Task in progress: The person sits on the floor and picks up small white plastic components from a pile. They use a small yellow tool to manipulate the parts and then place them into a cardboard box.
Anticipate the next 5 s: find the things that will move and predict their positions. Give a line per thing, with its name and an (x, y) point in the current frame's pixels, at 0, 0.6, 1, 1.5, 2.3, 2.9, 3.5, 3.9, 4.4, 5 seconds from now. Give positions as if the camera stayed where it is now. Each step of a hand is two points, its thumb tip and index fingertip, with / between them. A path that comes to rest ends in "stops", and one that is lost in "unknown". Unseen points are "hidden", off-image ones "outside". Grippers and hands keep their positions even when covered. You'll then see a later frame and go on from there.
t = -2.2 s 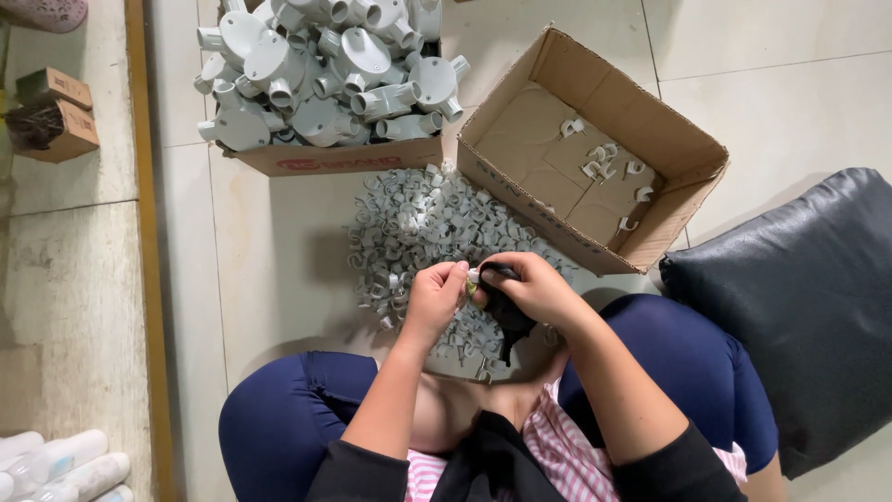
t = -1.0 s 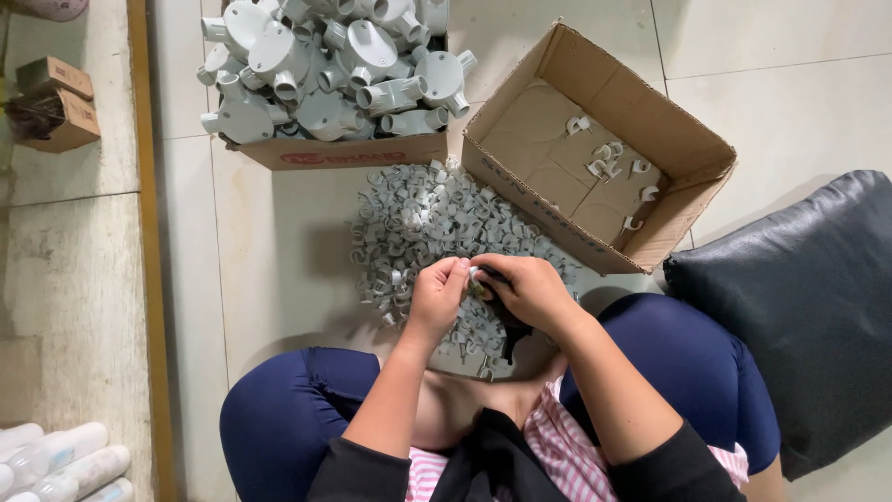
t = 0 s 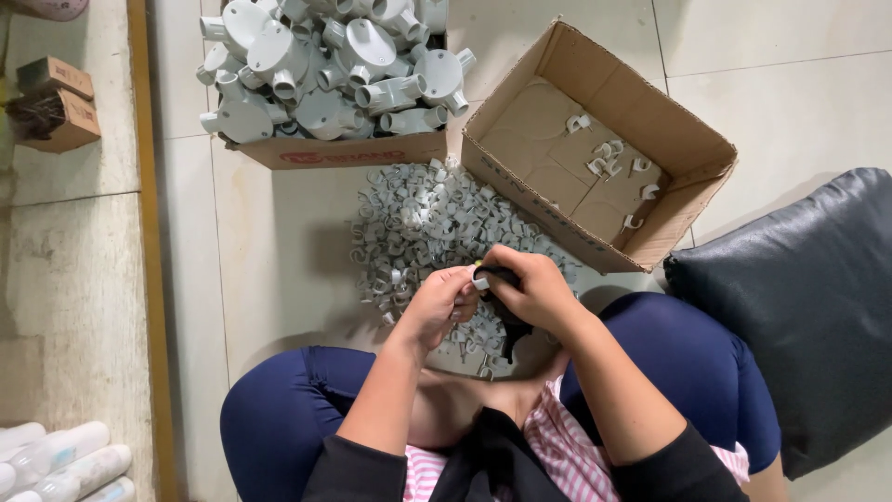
small white plastic clip: (479, 280) (476, 275) (476, 263) (479, 259) (479, 258) (483, 262) (478, 269) (477, 271) (476, 265) (480, 262)
left hand: (478, 265)/(464, 288) (468, 260)/(461, 287) (465, 258)/(473, 277) (473, 264)/(480, 276) (472, 262)/(482, 282) (477, 262)/(478, 280) (472, 275)/(462, 287) (478, 282)/(468, 293) (478, 280)/(471, 293) (481, 278)/(475, 287)
right hand: (490, 277)/(487, 273) (503, 241)/(500, 249) (490, 264)/(484, 254) (486, 268)/(489, 249) (488, 265)/(492, 251) (503, 258)/(507, 249) (496, 270)/(494, 259) (485, 273)/(486, 264) (486, 274)/(487, 262) (488, 261)/(484, 254)

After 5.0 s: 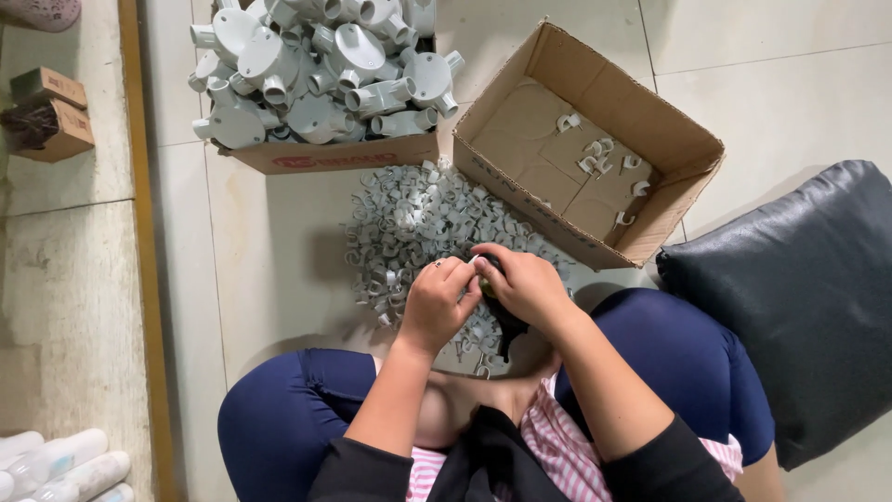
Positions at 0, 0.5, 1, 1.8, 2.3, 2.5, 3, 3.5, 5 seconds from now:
black and yellow cloth: (503, 310) (505, 312) (504, 304) (534, 269) (529, 272) (526, 274) (512, 292) (497, 297) (505, 297)
small white plastic clip: (474, 261) (471, 264) (464, 258) (587, 165) (571, 150) stops
left hand: (474, 276)/(469, 285) (474, 275)/(472, 277) (454, 261)/(458, 272) (461, 282)/(458, 266) (448, 285)/(452, 268) (441, 281)/(446, 268) (469, 262)/(462, 242) (481, 269)/(477, 254) (479, 273)/(474, 296)
right hand: (481, 259)/(477, 253) (478, 265)/(473, 256) (476, 266)/(468, 247) (603, 202)/(566, 190) (559, 233)/(558, 223) (544, 231)/(542, 221) (507, 251)/(508, 233) (485, 251)/(481, 253) (503, 247)/(484, 243)

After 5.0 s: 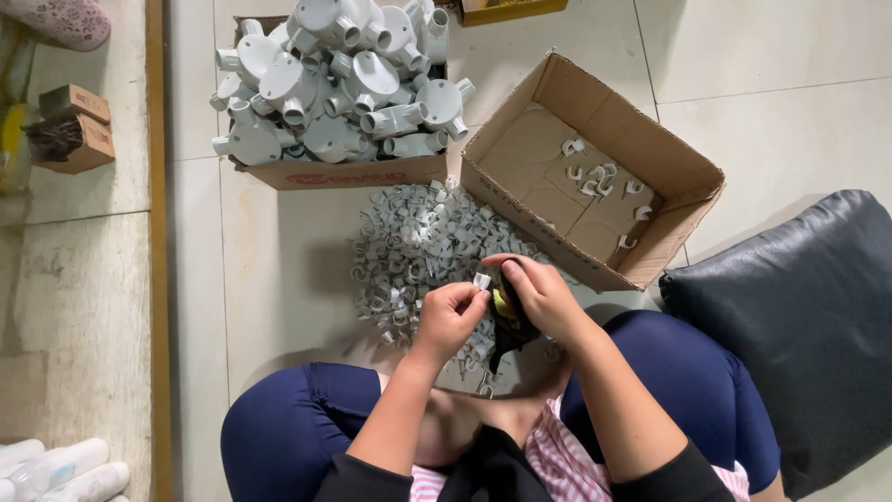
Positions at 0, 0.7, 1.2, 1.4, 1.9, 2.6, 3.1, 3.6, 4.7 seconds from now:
small white plastic clip: (482, 280) (477, 274) (482, 281) (479, 283) (487, 281) (489, 286) (495, 288) (500, 300) (490, 282)
left hand: (485, 291)/(480, 314) (478, 286)/(483, 301) (483, 299)/(471, 309) (478, 303)/(468, 317) (477, 292)/(475, 303) (483, 291)/(484, 295) (483, 289)/(484, 291) (486, 296)/(486, 294) (477, 285)/(484, 281)
right hand: (509, 266)/(491, 262) (489, 273)/(482, 284) (493, 285)/(481, 259) (488, 290)/(478, 273) (508, 262)/(499, 252) (493, 291)/(484, 279) (497, 288)/(488, 279) (494, 286)/(490, 291) (491, 272)/(482, 271)

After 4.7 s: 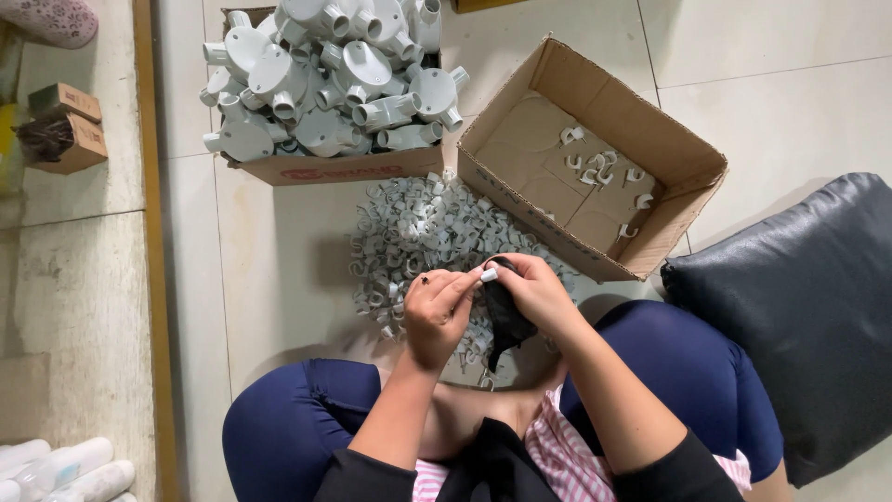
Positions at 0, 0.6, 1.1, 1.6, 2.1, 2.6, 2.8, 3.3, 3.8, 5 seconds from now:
black and yellow cloth: (506, 311) (502, 312) (527, 291) (524, 296) (513, 310) (511, 328) (523, 347) (501, 358) (487, 365) (491, 336)
small white plastic clip: (489, 275) (481, 270) (592, 196) (665, 188) stops
small white plastic clip: hidden hidden hidden hidden hidden (488, 285) (503, 307) (473, 318) (459, 313) (478, 317)
left hand: (475, 278)/(482, 274) (469, 273)/(470, 275) (447, 263)/(454, 258) (441, 283)/(452, 272) (457, 283)/(456, 272) (490, 287)/(492, 263) (504, 312)/(515, 280) (477, 324)/(473, 289) (454, 310)/(460, 306) (468, 323)/(456, 353)
right hand: (490, 265)/(481, 264) (477, 282)/(474, 263) (583, 213)/(565, 204) (547, 245)/(533, 224) (511, 280)/(504, 266) (498, 301)/(492, 272) (512, 325)/(506, 295) (498, 331)/(488, 327) (476, 343)/(472, 331) (486, 337)/(484, 321)

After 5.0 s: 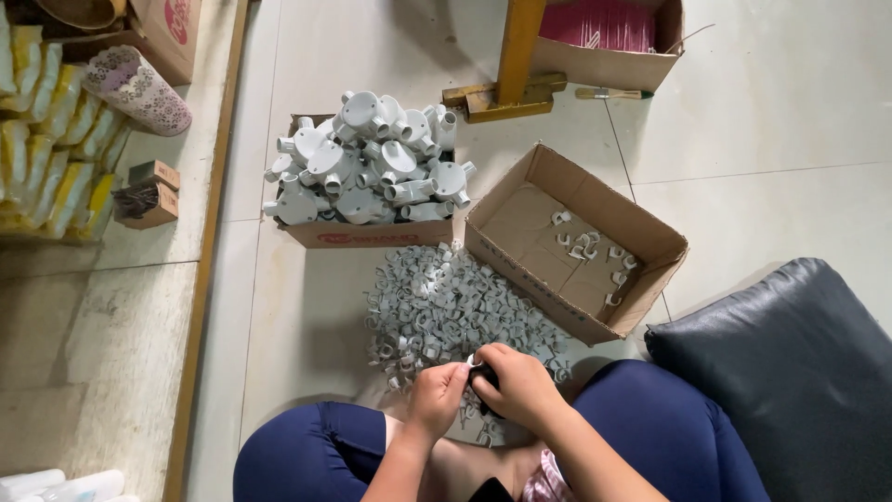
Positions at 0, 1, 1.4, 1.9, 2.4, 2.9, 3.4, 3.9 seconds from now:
black and yellow cloth: (484, 379) (492, 385) (493, 382) (496, 391) (493, 394) (492, 395) (506, 374) (497, 378)
left hand: (464, 366)/(452, 394) (462, 363)/(471, 379) (466, 365)/(471, 374) (473, 367)/(474, 383) (473, 364)/(474, 381) (465, 362)/(470, 382) (464, 363)/(464, 381) (464, 361)/(460, 382)
right hand: (479, 380)/(478, 366) (489, 375)/(478, 365) (492, 365)/(494, 358) (489, 360)/(486, 370) (483, 364)/(486, 372) (480, 373)/(483, 376) (505, 353)/(494, 345) (489, 374)/(487, 365)

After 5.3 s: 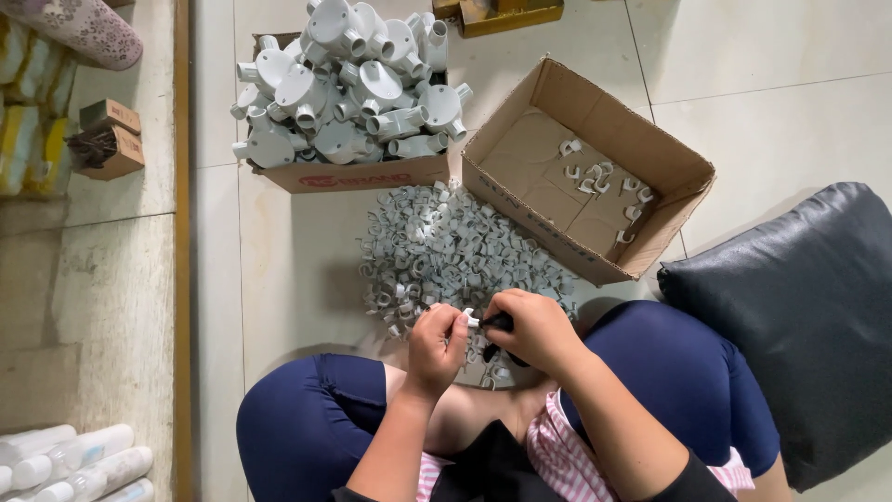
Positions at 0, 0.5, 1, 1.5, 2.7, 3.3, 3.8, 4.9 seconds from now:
black and yellow cloth: (499, 332) (494, 332) (491, 334) (492, 331) (505, 340) (485, 353) (539, 309) (502, 322)
small white plastic clip: (470, 318) (469, 317) (468, 319) (468, 319) (483, 329) (471, 312) (628, 208) hidden
left hand: (461, 313)/(462, 333) (466, 317)/(464, 337) (469, 319)/(463, 339) (462, 319)/(460, 337) (469, 329)/(467, 344) (452, 313)/(464, 327) (451, 298)/(459, 303) (473, 296)/(480, 287)
right hand: (491, 329)/(493, 321) (482, 334)/(489, 320) (483, 339)/(489, 322) (486, 334)/(491, 320) (493, 327)/(482, 322) (466, 337)/(459, 296) (585, 242)/(570, 232) (491, 294)/(484, 282)

